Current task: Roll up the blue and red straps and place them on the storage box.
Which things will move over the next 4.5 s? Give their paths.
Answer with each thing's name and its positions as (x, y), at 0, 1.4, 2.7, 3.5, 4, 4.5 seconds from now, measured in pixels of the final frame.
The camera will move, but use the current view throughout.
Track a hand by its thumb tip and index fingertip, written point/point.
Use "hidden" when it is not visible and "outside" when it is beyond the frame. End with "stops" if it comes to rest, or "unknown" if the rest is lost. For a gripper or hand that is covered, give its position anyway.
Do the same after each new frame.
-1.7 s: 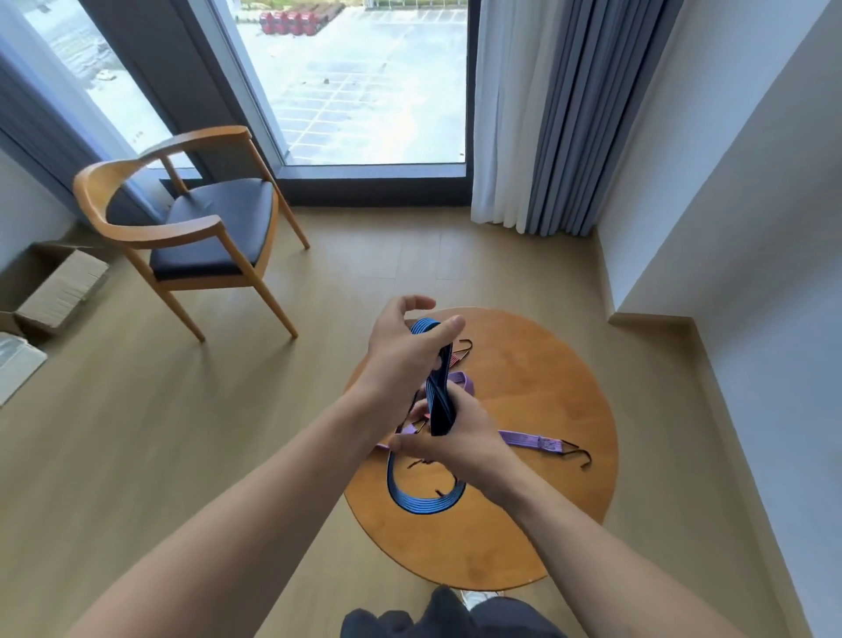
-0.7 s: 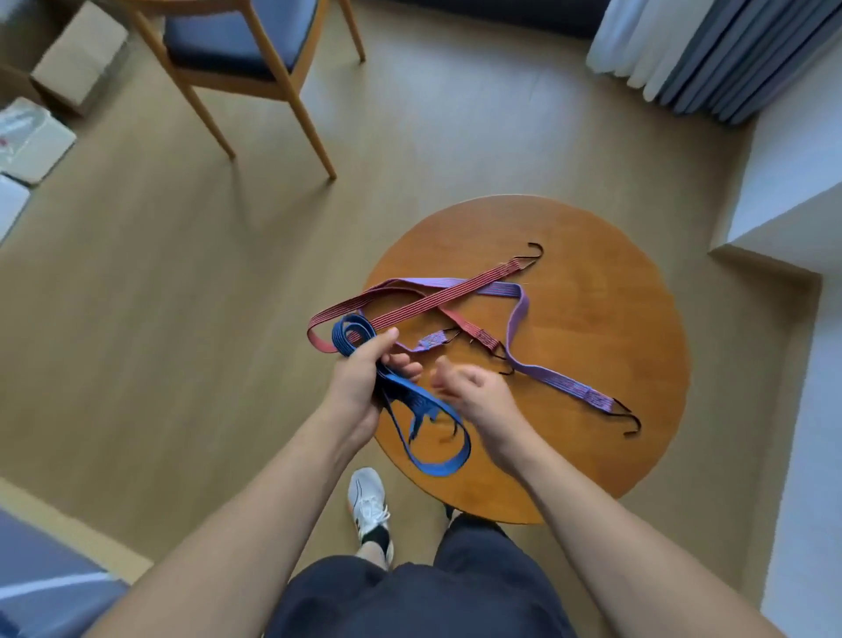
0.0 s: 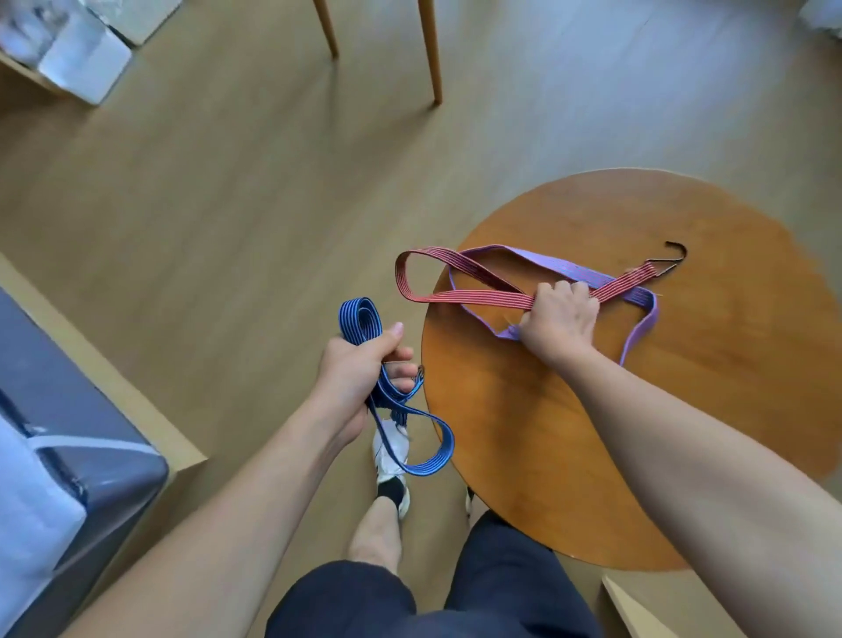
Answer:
blue striped bungee strap: (385, 388) hidden hidden outside outside outside
red striped bungee strap: (507, 297) hidden outside outside outside outside

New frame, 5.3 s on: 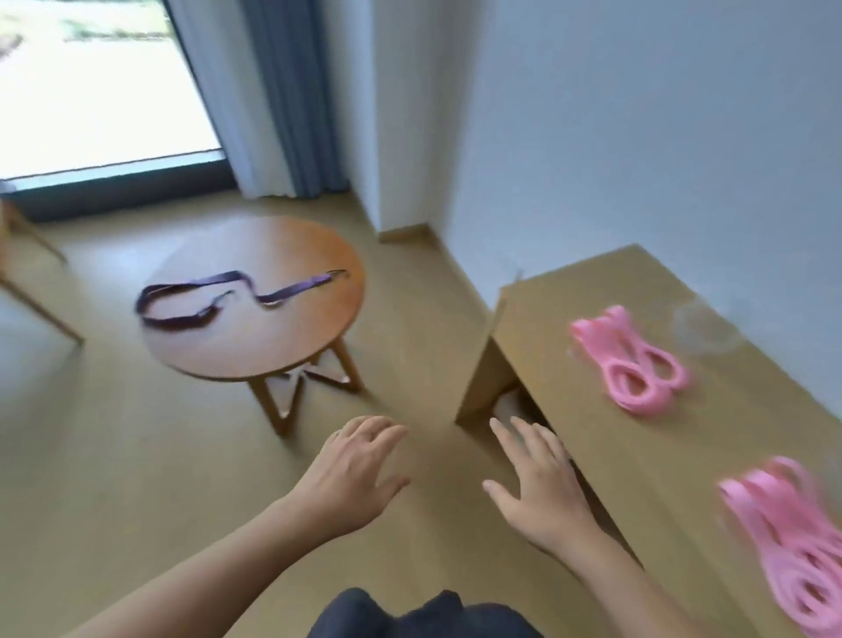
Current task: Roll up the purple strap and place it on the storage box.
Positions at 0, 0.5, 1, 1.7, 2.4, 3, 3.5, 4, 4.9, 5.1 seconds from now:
purple bungee strap: (237, 280) (237, 280) (237, 280) (209, 242) (108, 142) (264, 234) (503, 396) outside outside outside
left hand: (414, 469)/(407, 417) (200, 382)/(182, 363) (167, 328)/(148, 328) (200, 316)/(197, 315) (124, 133)/(137, 119) (268, 135)/(285, 162) (557, 320)/(569, 370) outside outside outside
right hand: (485, 475)/(495, 415) (288, 358)/(285, 313) (261, 297)/(266, 277) (274, 287)/(279, 285) (135, 79)/(138, 84) (291, 138)/(276, 171) (551, 326)/(538, 394) (755, 601)/outside unknown

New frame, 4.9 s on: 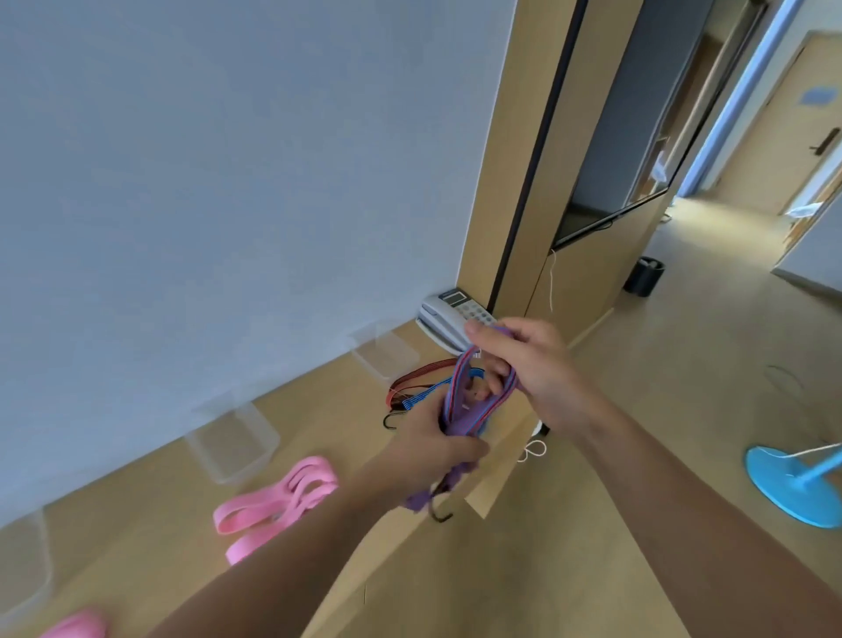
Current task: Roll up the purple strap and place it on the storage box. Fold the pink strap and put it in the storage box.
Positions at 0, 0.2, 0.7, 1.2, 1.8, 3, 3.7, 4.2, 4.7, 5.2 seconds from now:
purple bungee strap: (467, 405) (446, 403) (454, 393) (443, 404) (441, 394) stops
pink strap with ring ends: (76, 626) (76, 626) (76, 626) (76, 626) (76, 626) outside outside outside outside outside
left hand: (483, 452)/(473, 421) (417, 438)/(415, 415) (442, 398)/(438, 384) (443, 399)/(424, 387) outside outside outside outside outside outside
right hand: (463, 327)/(497, 355) (478, 373)/(477, 389) (478, 362)/(478, 358) (471, 375)/(464, 360) (311, 617)/(283, 583) outside outside outside outside outside

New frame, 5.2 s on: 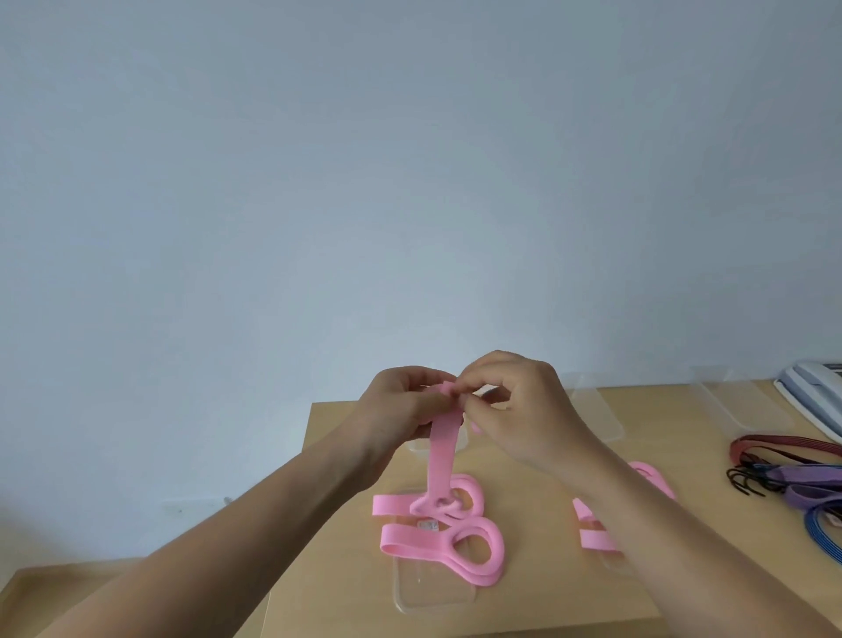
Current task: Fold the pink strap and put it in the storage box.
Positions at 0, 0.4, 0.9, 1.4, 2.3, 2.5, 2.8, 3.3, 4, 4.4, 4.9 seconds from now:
pink strap with ring ends: (445, 441) (442, 447) (441, 438) (438, 438) (433, 457) (429, 463) (422, 485) (428, 485) (438, 455) (449, 460) (452, 475)
left hand: (456, 398)/(462, 395) (461, 402)/(441, 372) (451, 396)/(464, 415) (440, 397)/(458, 411) (431, 436)/(454, 435) (434, 458)/(446, 444) (437, 459)/(442, 434) (434, 448)/(443, 465) (437, 451)/(451, 441) (451, 445)/(466, 448) (452, 431)/(472, 440)
right hand: (466, 395)/(449, 393) (468, 401)/(453, 406) (466, 398)/(454, 386) (458, 395)/(450, 380) (452, 435)/(429, 419) (439, 439)/(434, 433) (440, 445)/(426, 436) (449, 433)/(444, 419) (452, 440)/(446, 416) (464, 443)/(460, 423) (466, 454)/(461, 441)

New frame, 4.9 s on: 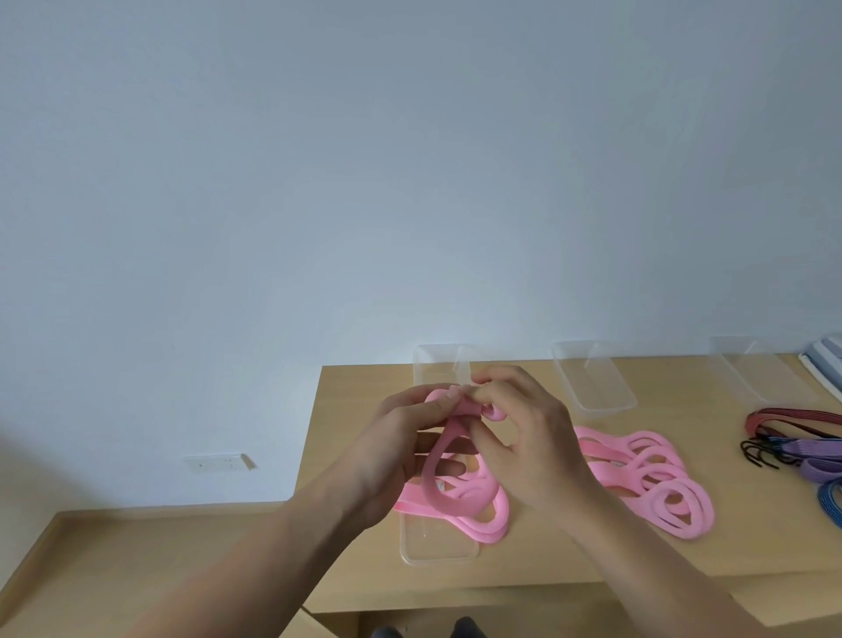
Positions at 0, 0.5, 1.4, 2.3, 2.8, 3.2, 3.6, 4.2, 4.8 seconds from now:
pink strap with ring ends: (459, 437) (433, 438) (372, 425) (435, 359) stops
pink strap with ring ends: (460, 514) (460, 514) (460, 514) (460, 514) (460, 514) (460, 514) (460, 514) (460, 514) (446, 473)
left hand: (459, 391)/(479, 401) (436, 413)/(441, 384) (374, 409)/(395, 429) (413, 383)/(408, 387) (416, 387)/(416, 383) (418, 388)/(416, 383) (411, 383)/(404, 378) (405, 439)/(408, 428) (424, 474)/(431, 432)
right hand: (472, 414)/(468, 401) (452, 408)/(437, 382) (392, 431)/(382, 407) (438, 378)/(445, 361) (449, 389)/(438, 362) (446, 386)/(436, 364) (444, 378)/(444, 379) (481, 444)/(490, 428) (457, 439)/(457, 439)

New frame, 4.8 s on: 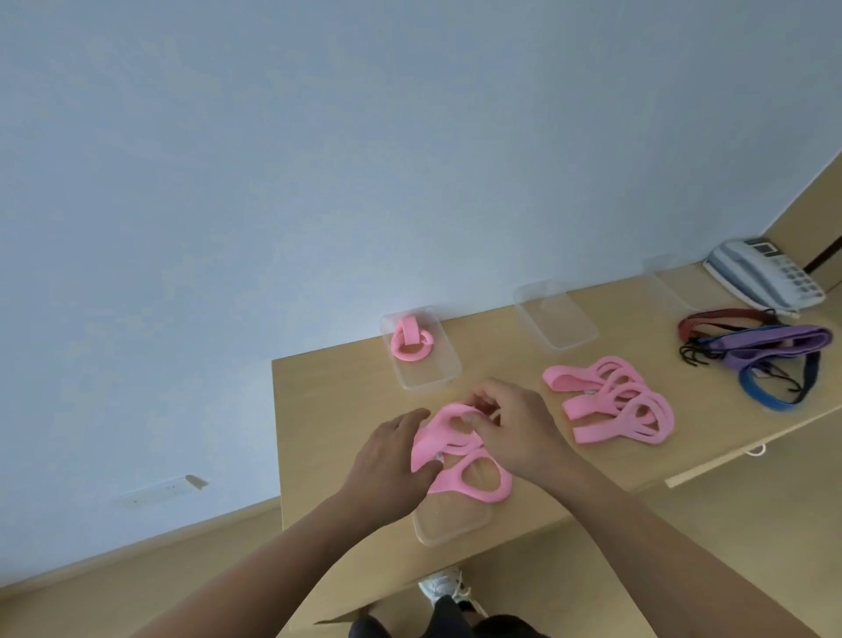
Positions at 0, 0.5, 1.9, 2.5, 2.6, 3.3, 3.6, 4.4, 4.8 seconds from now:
pink strap with ring ends: (454, 447) (448, 409) (463, 375) (460, 382) (465, 381) (460, 379) (465, 362) (452, 374) (464, 366)
left hand: (436, 456)/(429, 409) (438, 376)/(438, 394) (457, 324)/(466, 333) (461, 340)/(475, 321) (460, 343)/(470, 315) (475, 321)/(458, 307) (476, 325)/(481, 342) (455, 333)/(471, 347) (471, 336)/(493, 333)
right hand: (467, 413)/(469, 414) (476, 302)/(462, 306) (482, 313)/(473, 317) (479, 321)/(468, 319) (484, 322)/(468, 317) (488, 309)/(478, 310) (492, 312)/(486, 312) (479, 330)/(465, 330) (492, 338)/(482, 334)

